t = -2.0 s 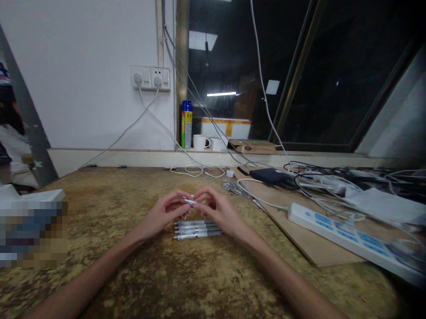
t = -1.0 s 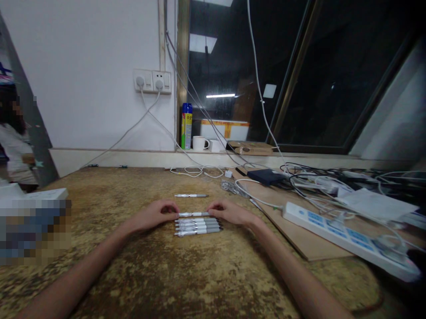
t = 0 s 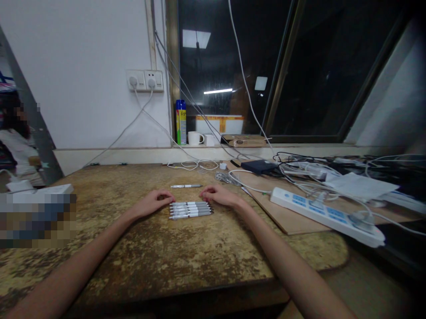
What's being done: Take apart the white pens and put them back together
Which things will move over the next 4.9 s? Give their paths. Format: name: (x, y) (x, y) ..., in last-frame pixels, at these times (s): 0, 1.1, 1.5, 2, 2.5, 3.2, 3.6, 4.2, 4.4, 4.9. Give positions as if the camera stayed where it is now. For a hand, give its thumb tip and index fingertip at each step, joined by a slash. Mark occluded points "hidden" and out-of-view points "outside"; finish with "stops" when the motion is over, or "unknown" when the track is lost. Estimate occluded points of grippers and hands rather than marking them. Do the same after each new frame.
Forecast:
white pen with grey grip: (186, 186) (180, 187) (184, 188) (188, 189) (189, 191) (192, 194) (192, 194) (192, 193) (190, 191) (185, 189)
grey pen grip section: hidden hidden hidden hidden hidden hidden hidden (204, 191) (205, 188) (206, 183)
left hand: (175, 199)/(176, 203) (173, 192)/(177, 183) (180, 190)/(186, 188) (184, 190)/(184, 194) (185, 192)/(186, 193) (189, 195)/(190, 198) (189, 196)/(190, 198) (187, 193)/(185, 204) (187, 192)/(187, 199) (185, 191)/(188, 189)
right hand: (203, 195)/(200, 198) (194, 184)/(195, 188) (193, 187)/(191, 190) (198, 187)/(197, 195) (197, 192)/(196, 197) (197, 193)/(195, 197) (196, 193)/(195, 195) (198, 195)/(197, 190) (199, 193)/(198, 188) (202, 185)/(201, 183)

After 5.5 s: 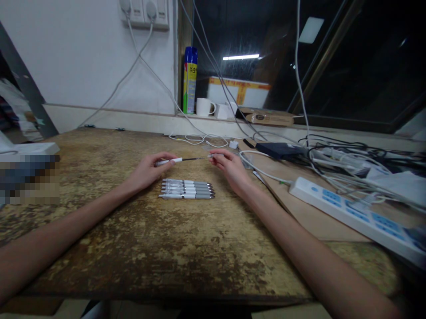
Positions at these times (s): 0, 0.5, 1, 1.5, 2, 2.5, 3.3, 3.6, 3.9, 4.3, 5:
white pen with grey grip: (174, 160) (177, 163) (167, 156) (169, 159) (170, 159) (173, 158) (173, 159) (172, 159) (172, 159) (173, 159) (177, 164)
thin pen ink refill: (189, 159) (191, 163) (198, 152) (198, 153) (198, 154) (201, 151) (200, 153) (199, 152) (197, 156) (196, 157) (191, 164)
grey pen grip section: (212, 158) (201, 169) (212, 161) (214, 160) (214, 159) (218, 161) (217, 161) (214, 161) (218, 158) (218, 159) (201, 171)
left hand: (177, 162)/(180, 161) (179, 165)/(182, 163) (170, 158)/(171, 156) (172, 162)/(174, 158) (173, 162)/(174, 159) (174, 162)/(176, 159) (174, 163)/(177, 159) (174, 162)/(176, 159) (173, 162)/(176, 158) (174, 162)/(178, 160) (178, 167)/(182, 163)
right hand: (214, 155)/(211, 153) (201, 160)/(199, 169) (213, 153)/(210, 159) (214, 156)/(212, 156) (213, 156)/(212, 157) (218, 151)/(213, 157) (217, 151)/(213, 159) (214, 154)/(212, 159) (213, 157)/(212, 156) (213, 157)/(211, 159) (200, 162)/(197, 169)

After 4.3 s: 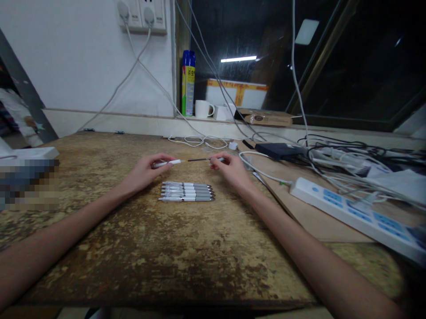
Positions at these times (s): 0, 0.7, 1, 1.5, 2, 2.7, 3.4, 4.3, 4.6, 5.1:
white pen with grey grip: (172, 162) (177, 166) (176, 164) (178, 165) (182, 166) (184, 171) (185, 170) (184, 170) (185, 171) (175, 161)
thin pen ink refill: (196, 159) (190, 167) (189, 163) (191, 165) hidden hidden hidden hidden hidden hidden
grey pen grip section: (217, 160) (200, 173) (208, 164) (208, 162) (200, 165) hidden hidden hidden hidden hidden
left hand: (174, 165)/(178, 163) (177, 170)/(181, 166) (177, 167)/(181, 164) (178, 169)/(182, 165) (180, 170)/(185, 167) (183, 175)/(188, 170) (182, 174)/(185, 170) (181, 173)/(185, 170) (183, 173)/(186, 169) (180, 157)/(186, 155)
right hand: (212, 159)/(210, 161) (199, 164)/(197, 171) (210, 161)/(206, 160) (205, 162)/(202, 160) (194, 168)/(193, 165) (196, 167)/(192, 166) (198, 166)/(191, 168) (194, 168)/(190, 170) (193, 169)/(189, 171) (195, 159)/(189, 155)

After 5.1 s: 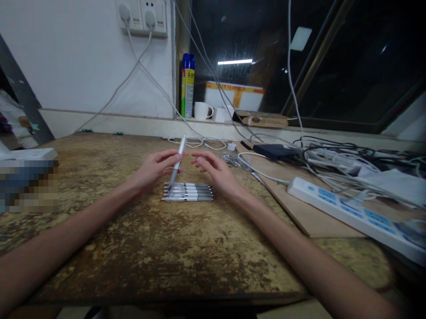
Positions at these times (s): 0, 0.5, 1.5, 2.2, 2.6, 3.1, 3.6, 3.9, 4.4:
white pen with grey grip: (178, 162) (211, 162) (223, 159) (227, 156) (226, 156) (226, 155) (206, 151) (187, 165) (185, 178)
left hand: (183, 157)/(188, 156) (179, 160)/(185, 160) (179, 172)/(182, 174) (177, 174)/(182, 177) (178, 174)/(183, 177) (178, 172)/(183, 176) (182, 162)/(186, 155) (184, 164)/(187, 162) (171, 174)/(172, 177)
right hand: (198, 159)/(191, 156) (221, 142)/(220, 145) (243, 134)/(238, 140) (247, 133)/(240, 137) (246, 132)/(241, 136) (247, 131)/(238, 135) (206, 150)/(208, 149) (193, 165)/(190, 166) (201, 178)/(199, 180)

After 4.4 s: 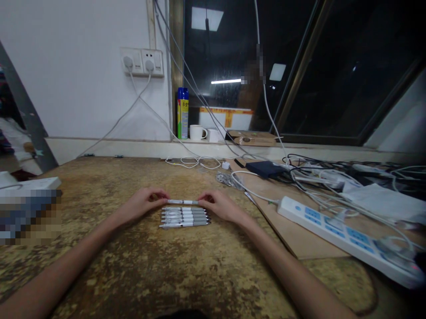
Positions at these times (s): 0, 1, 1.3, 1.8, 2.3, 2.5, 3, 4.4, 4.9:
white pen with grey grip: (184, 209) (184, 209) (184, 209) (184, 209) (185, 208) (184, 205) (182, 191) stops
white pen with grey grip: (184, 202) (184, 206) (184, 206) (184, 206) (185, 205) (184, 202) (182, 189) stops
white pen with grey grip: (185, 224) (185, 224) (185, 224) (185, 224) (184, 223) (183, 219) (182, 201) stops
white pen with grey grip: (185, 220) (185, 220) (185, 220) (185, 220) (184, 219) (183, 215) (182, 198) stops
white pen with grey grip: (184, 216) (184, 216) (184, 216) (184, 216) (185, 215) (183, 212) (182, 195) stops
white pen with grey grip: (184, 213) (184, 213) (184, 213) (184, 213) (185, 212) (183, 209) (182, 194) stops
left hand: (170, 201)/(171, 202) (162, 198)/(168, 200) (161, 200)/(168, 197) (159, 198)/(162, 191) (166, 198)/(168, 190) (164, 192)/(167, 187) unknown
right hand: (198, 202)/(197, 204) (211, 194)/(205, 196) (211, 197)/(205, 198) (208, 202)/(204, 200) (201, 200)/(198, 192) (199, 198)/(196, 190) (196, 183)/(193, 178) (214, 191)/(207, 191) (213, 193)/(205, 193)

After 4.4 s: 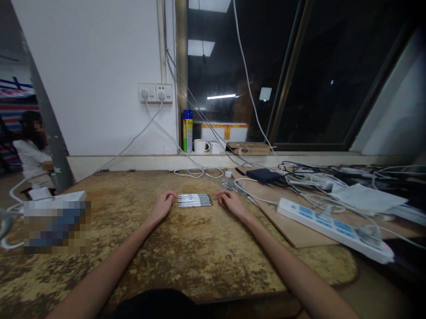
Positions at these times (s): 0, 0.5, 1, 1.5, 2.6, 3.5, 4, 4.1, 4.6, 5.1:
left hand: (172, 197)/(177, 199) (174, 198)/(179, 200) (175, 198)/(180, 200) (175, 198)/(179, 200) (195, 206)/(198, 202) stops
right hand: (222, 197)/(216, 197) (221, 198)/(214, 199) (221, 198)/(214, 198) (220, 198)/(214, 199) (203, 204)/(203, 202) (201, 204)/(202, 202) (201, 203)/(199, 206) stops

